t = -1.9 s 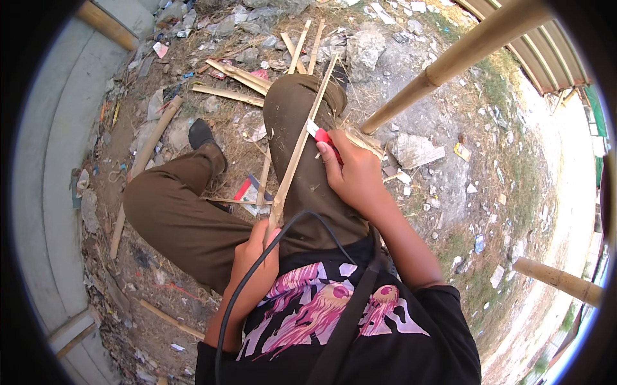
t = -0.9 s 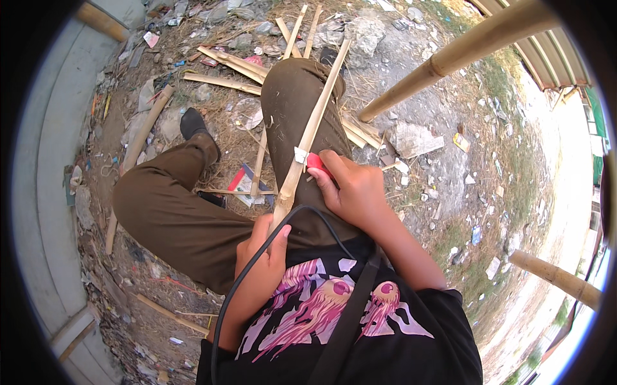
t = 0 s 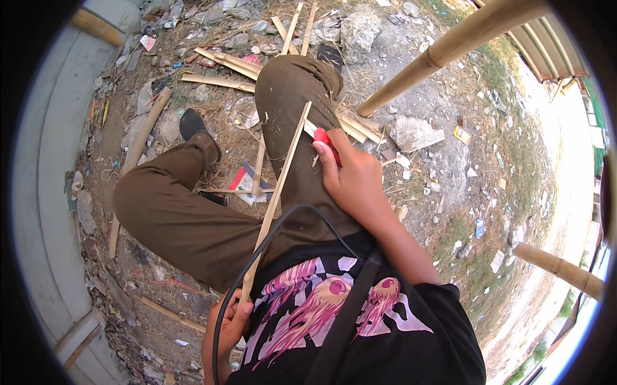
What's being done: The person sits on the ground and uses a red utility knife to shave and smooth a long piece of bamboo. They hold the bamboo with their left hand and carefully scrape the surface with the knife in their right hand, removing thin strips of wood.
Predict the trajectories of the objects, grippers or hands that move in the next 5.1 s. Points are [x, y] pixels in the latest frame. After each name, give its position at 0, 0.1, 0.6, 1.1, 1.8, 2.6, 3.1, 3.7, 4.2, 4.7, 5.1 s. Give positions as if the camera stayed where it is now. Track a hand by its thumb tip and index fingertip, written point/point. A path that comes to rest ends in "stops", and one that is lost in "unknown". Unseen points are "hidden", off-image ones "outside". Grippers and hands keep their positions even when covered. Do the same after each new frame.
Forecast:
red utility knife: [323, 140] [320, 141] [326, 139] [328, 144] [375, 138] [380, 116] [353, 104] [334, 46] [343, 54] [339, 42] [329, 112]
long split bamboo strip: [277, 197] [275, 199] [288, 205] [283, 201] [288, 189] [35, 155] [67, 179] [252, 155] [237, 180] [268, 186] [277, 168]
right hand: [317, 149]/[329, 147] [316, 149]/[327, 148] [322, 146]/[334, 145] [326, 153]/[335, 150] [374, 142]/[367, 138] [388, 122]/[368, 107] [350, 111]/[333, 105] [317, 37]/[318, 47] [335, 39]/[331, 46] [326, 38]/[322, 43] [324, 119]/[312, 134]

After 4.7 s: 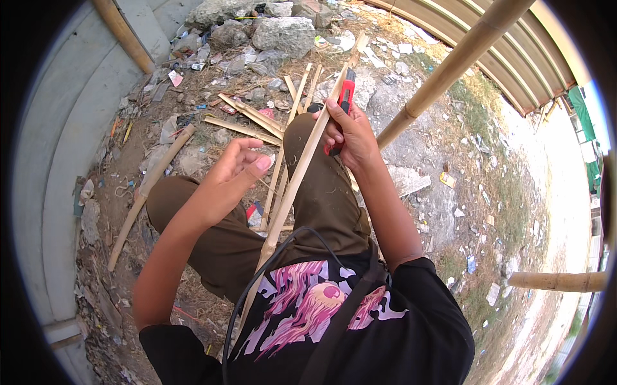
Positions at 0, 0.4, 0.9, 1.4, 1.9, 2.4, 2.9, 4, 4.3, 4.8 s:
red utility knife: [343, 104] [335, 153] [338, 163] [345, 176] [346, 195] [336, 193] [341, 187] stops
long split bamboo strip: [286, 207] [296, 193] [274, 205] [313, 199] [320, 212] [315, 207] [320, 207] stops
left hand: [262, 158]/[264, 148] [311, 188]/[318, 168] [282, 213]/[283, 183] [312, 210]/[316, 184] [316, 223]/[320, 209] [305, 229]/[308, 213] [309, 231]/[311, 215] [312, 228]/[314, 215] [310, 233]/[313, 222] [308, 233]/[309, 234]
right hand: [335, 101]/[331, 104] [332, 157]/[322, 169] [339, 174]/[330, 181] [346, 182]/[354, 185] [345, 199]/[357, 202] [335, 197]/[346, 202] [345, 190]/[350, 204] [344, 188]/[352, 199] stops

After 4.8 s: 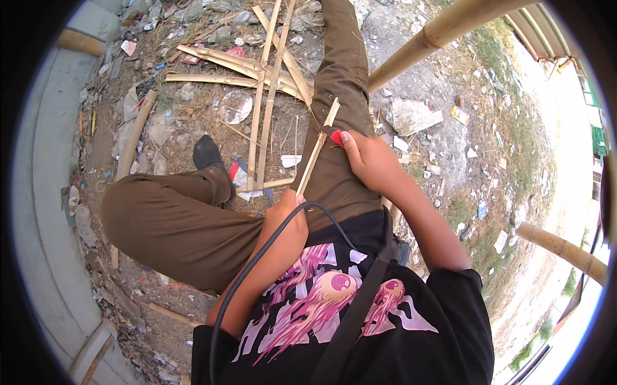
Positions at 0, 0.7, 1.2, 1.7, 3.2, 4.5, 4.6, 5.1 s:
red utility knife: [336, 138] [337, 139] [336, 140] [360, 133] [343, 152] [346, 136] [340, 145] [333, 136]
left hand: [297, 203]/[299, 202] [305, 201]/[309, 209] [306, 199]/[312, 211] [304, 190]/[308, 210] [308, 190]/[306, 217] [299, 186]/[299, 216] [299, 186]/[299, 216] [292, 182]/[294, 213]
right hand: [344, 136]/[348, 147] [342, 137]/[342, 147] [342, 137]/[349, 152] [362, 134]/[359, 153] [347, 132]/[361, 166] [348, 142]/[348, 150] [345, 147]/[348, 154] [334, 140]/[348, 148]

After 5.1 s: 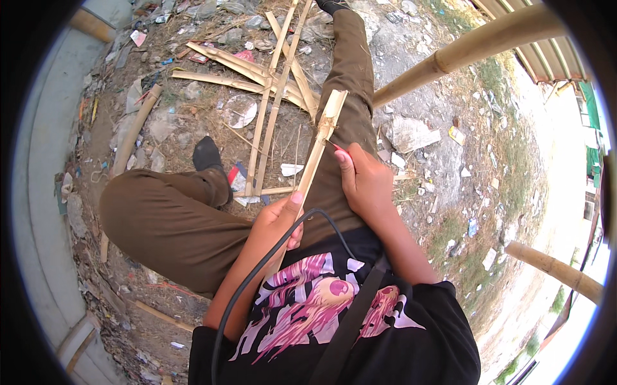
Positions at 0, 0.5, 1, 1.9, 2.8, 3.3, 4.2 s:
red utility knife: [339, 149] [342, 152] [353, 141] [337, 147] [346, 133] [321, 160] [326, 159]
long split bamboo strip: [308, 178] [309, 182] [298, 191] [299, 193] [286, 189] stops
left hand: [298, 191]/[297, 222] [297, 197]/[296, 229] [276, 224]/[283, 249] [289, 235]/[281, 255] [278, 236]/[276, 249] [281, 230]/[282, 240] [284, 236]/[282, 241]
right hand: [341, 154]/[353, 162] [333, 156]/[341, 152] [351, 146]/[352, 150] [327, 150]/[339, 156] [342, 140]/[345, 150] [316, 167]/[330, 168] [321, 163]/[332, 163]

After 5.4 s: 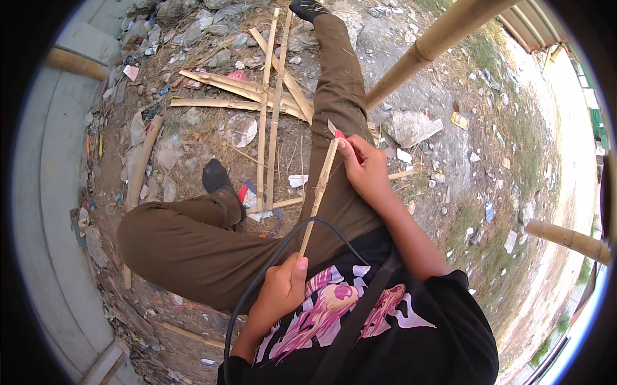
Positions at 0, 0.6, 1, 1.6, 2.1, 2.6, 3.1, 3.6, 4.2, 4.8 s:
red utility knife: [340, 138] [336, 153] [332, 174] [323, 163] [369, 122] [338, 160] [325, 171] [340, 150] [323, 173] [336, 171]
long split bamboo strip: [316, 207] [307, 202] [304, 199] [302, 200] [295, 215] [298, 194] stops
left hand: [301, 257]/[298, 273] [299, 252]/[299, 267] [292, 247]/[295, 264] [293, 247]/[297, 259] [292, 267]/[291, 276] [290, 239]/[291, 235] [293, 243]/[290, 237] [292, 251]/[291, 240] [290, 247]/[287, 230] [291, 242]/[288, 228]
right hand: [337, 142]/[343, 151] [330, 156]/[343, 160] [327, 179]/[338, 177] [316, 167]/[332, 171] [366, 124]/[369, 140] [337, 165]/[344, 166] [322, 176]/[331, 173] [336, 152]/[347, 160] [317, 178]/[333, 177] [331, 177]/[340, 178]

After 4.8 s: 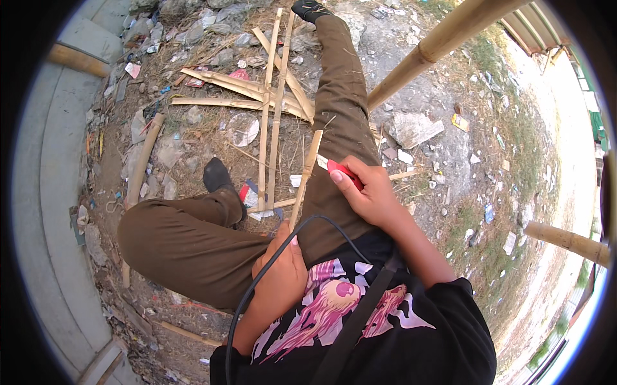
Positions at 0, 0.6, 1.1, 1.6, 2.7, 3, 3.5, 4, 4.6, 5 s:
red utility knife: [339, 170] [328, 155] [337, 182] [322, 168] [330, 172] [321, 172] [382, 113] [331, 174] [357, 127] [334, 174]
long split bamboo strip: [300, 196] [300, 197] [286, 192] [294, 194] [302, 196] [299, 197] [303, 201] [305, 198] [316, 207] [307, 198]
left hand: [293, 241]/[290, 226] [294, 242]/[287, 219] [282, 233]/[285, 225] [289, 235]/[286, 216] [294, 242]/[297, 239] [293, 241]/[295, 243] [294, 254]/[293, 256] [295, 244]/[299, 235] [299, 257]/[300, 246] [298, 243]/[300, 233]
right hand: [334, 176]/[343, 177] [308, 167]/[314, 154] [326, 187]/[332, 180] [322, 174]/[335, 173] [329, 179]/[338, 176] [321, 175]/[330, 173] [375, 119]/[377, 136] [328, 183]/[338, 181] [352, 130]/[364, 143] [333, 182]/[347, 181]

